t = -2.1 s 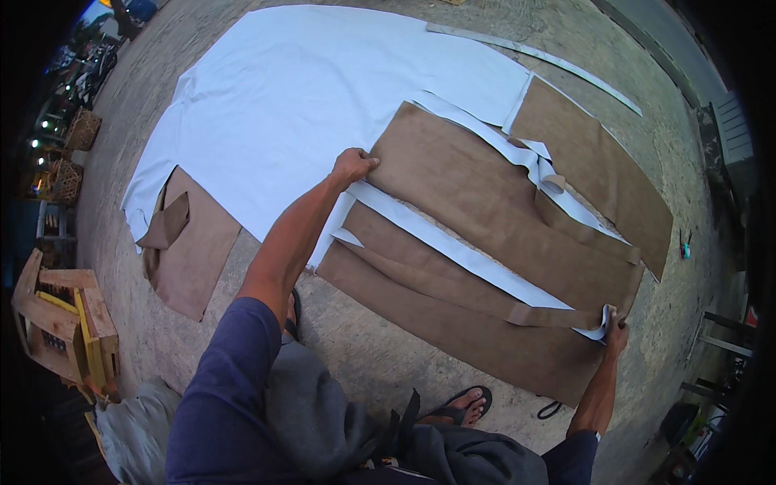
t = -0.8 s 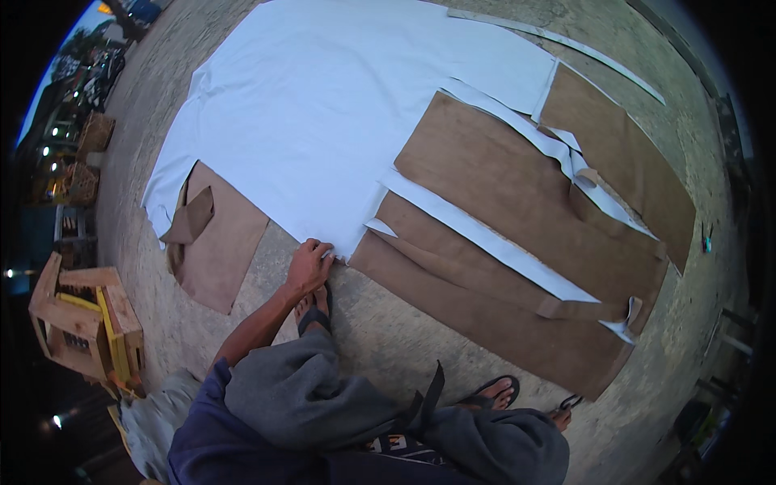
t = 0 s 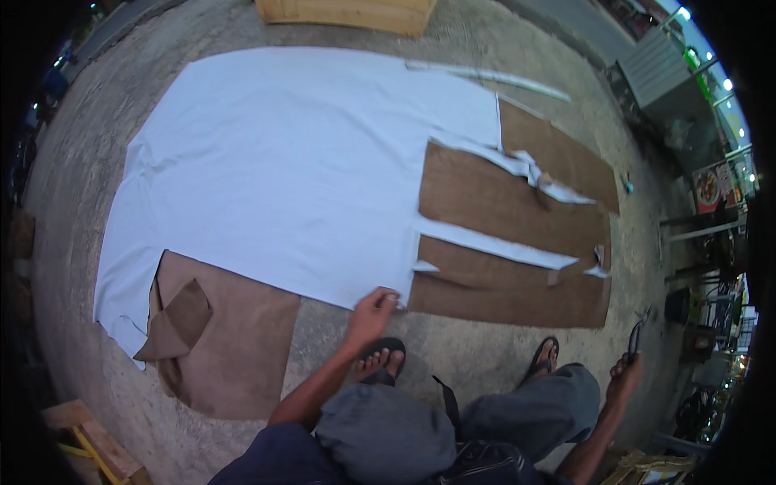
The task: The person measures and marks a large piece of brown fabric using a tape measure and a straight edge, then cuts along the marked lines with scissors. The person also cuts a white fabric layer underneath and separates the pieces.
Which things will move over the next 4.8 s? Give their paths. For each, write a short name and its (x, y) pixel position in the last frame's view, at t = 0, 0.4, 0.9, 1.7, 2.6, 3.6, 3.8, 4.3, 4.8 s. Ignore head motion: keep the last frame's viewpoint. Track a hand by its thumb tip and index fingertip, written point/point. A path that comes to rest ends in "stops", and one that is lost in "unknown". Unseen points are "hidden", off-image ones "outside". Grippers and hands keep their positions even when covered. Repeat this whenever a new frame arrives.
black-handled scissors: (635, 336) (586, 260) (422, 279) (383, 356) (387, 332) (395, 304) (398, 292) (400, 282) (407, 254)
large white fabric sheet with brown underside: (285, 164) (285, 164) (285, 164) (299, 175) (295, 181) (294, 185) (293, 184) (294, 192) (294, 194)
left hand: (392, 295)/(395, 293) (427, 218)/(428, 188) (403, 275)/(429, 279) (382, 315)/(379, 323) (382, 319)/(384, 322) (383, 322)/(382, 329) (384, 321)/(382, 327) (381, 327)/(381, 330) (379, 328)/(379, 332)
right hand: (639, 350)/(628, 354) (586, 343)/(561, 347) (402, 312)/(422, 297) (379, 356)/(372, 371) (382, 334)/(378, 354) (387, 302)/(388, 324) (393, 291)/(389, 312) (393, 273)/(393, 296) (401, 248)/(400, 271)

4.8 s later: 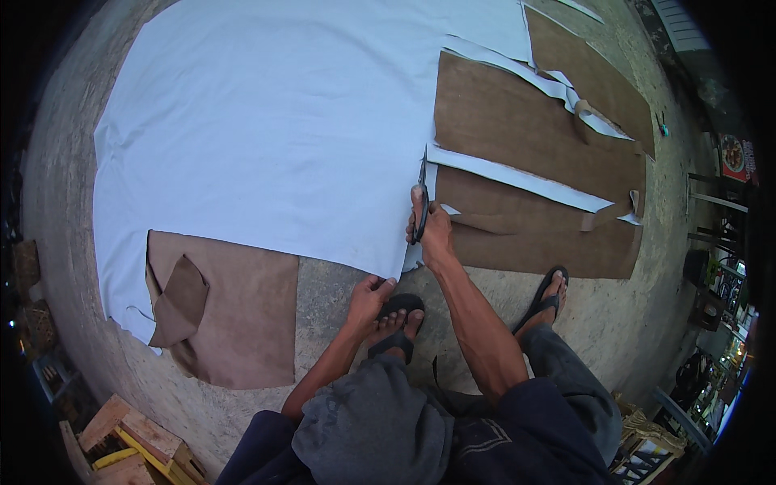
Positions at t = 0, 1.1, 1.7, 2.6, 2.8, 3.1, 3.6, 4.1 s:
black-handled scissors: (422, 192) (433, 151) (437, 121) (442, 70) (443, 62) (443, 52) (500, 55) (485, 35)
large white fabric sheet with brown underside: (281, 127) (290, 108) (282, 111) (276, 104) (275, 102) (280, 92) (278, 27) (290, 11)
left hand: (393, 280)/(393, 282) (392, 284)/(393, 286) (391, 288)/(392, 288) (389, 288)/(392, 289) (388, 289)/(391, 290) (387, 289)/(389, 290) (265, 261)/(271, 242) (222, 250)/(224, 229)
right hand: (415, 189)/(414, 213) (425, 138)/(425, 166) (433, 109)/(431, 137) (438, 59)/(437, 88) (438, 50)/(438, 77) (437, 39)/(438, 66) (493, 58)/(510, 74) (472, 39)/(496, 44)

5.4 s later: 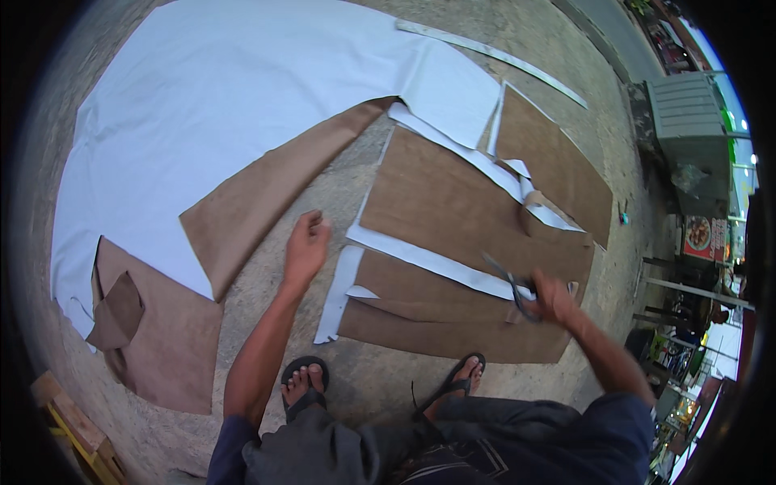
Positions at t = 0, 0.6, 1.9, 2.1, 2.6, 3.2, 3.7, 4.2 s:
black-handled scissors: (514, 286) (511, 406) hidden hidden hidden hidden hidden hidden
wide brown fabric panel: (473, 212) (563, 265) (562, 315) (557, 421) (486, 435) (165, 379) (197, 412) (68, 399)
short brown fabric panel: (558, 164) (558, 164) (558, 164) (558, 164) (593, 224) (536, 195) hidden hidden
left hand: (325, 221)/(313, 208) (475, 182)/(472, 169) unknown
right hand: (519, 302)/(531, 284) (483, 413)/(489, 415) (520, 271)/(529, 262) (551, 281)/(555, 276) (506, 380)/(530, 349) (511, 243)/(523, 221) (518, 287)/(519, 244) (520, 164)/(526, 161)

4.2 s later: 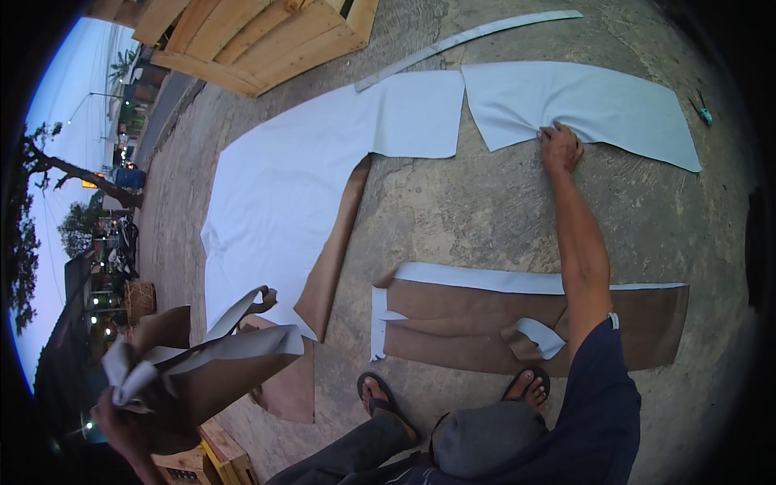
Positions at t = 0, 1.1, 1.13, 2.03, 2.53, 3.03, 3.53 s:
wide brown fabric panel: (188, 382) (216, 393) (211, 390) (274, 383) (316, 375) (309, 378) (297, 372)
narrow brown fabric panel with white edging: (515, 325) (577, 302) (591, 302) hidden hidden hidden hidden
left hand: (118, 407)/(109, 390) (181, 387)/(167, 361) (186, 379)/(173, 352) (253, 383)/(251, 372) (287, 361)/(285, 351) (264, 364)/(249, 368) (249, 355)/(251, 357)
right hand: (538, 131)/(547, 123) (596, 309)/(598, 293) (623, 308)/(627, 290) (526, 382)/(546, 361) (402, 388)/(410, 366) (432, 326)/(446, 300) (442, 300)/(461, 280)

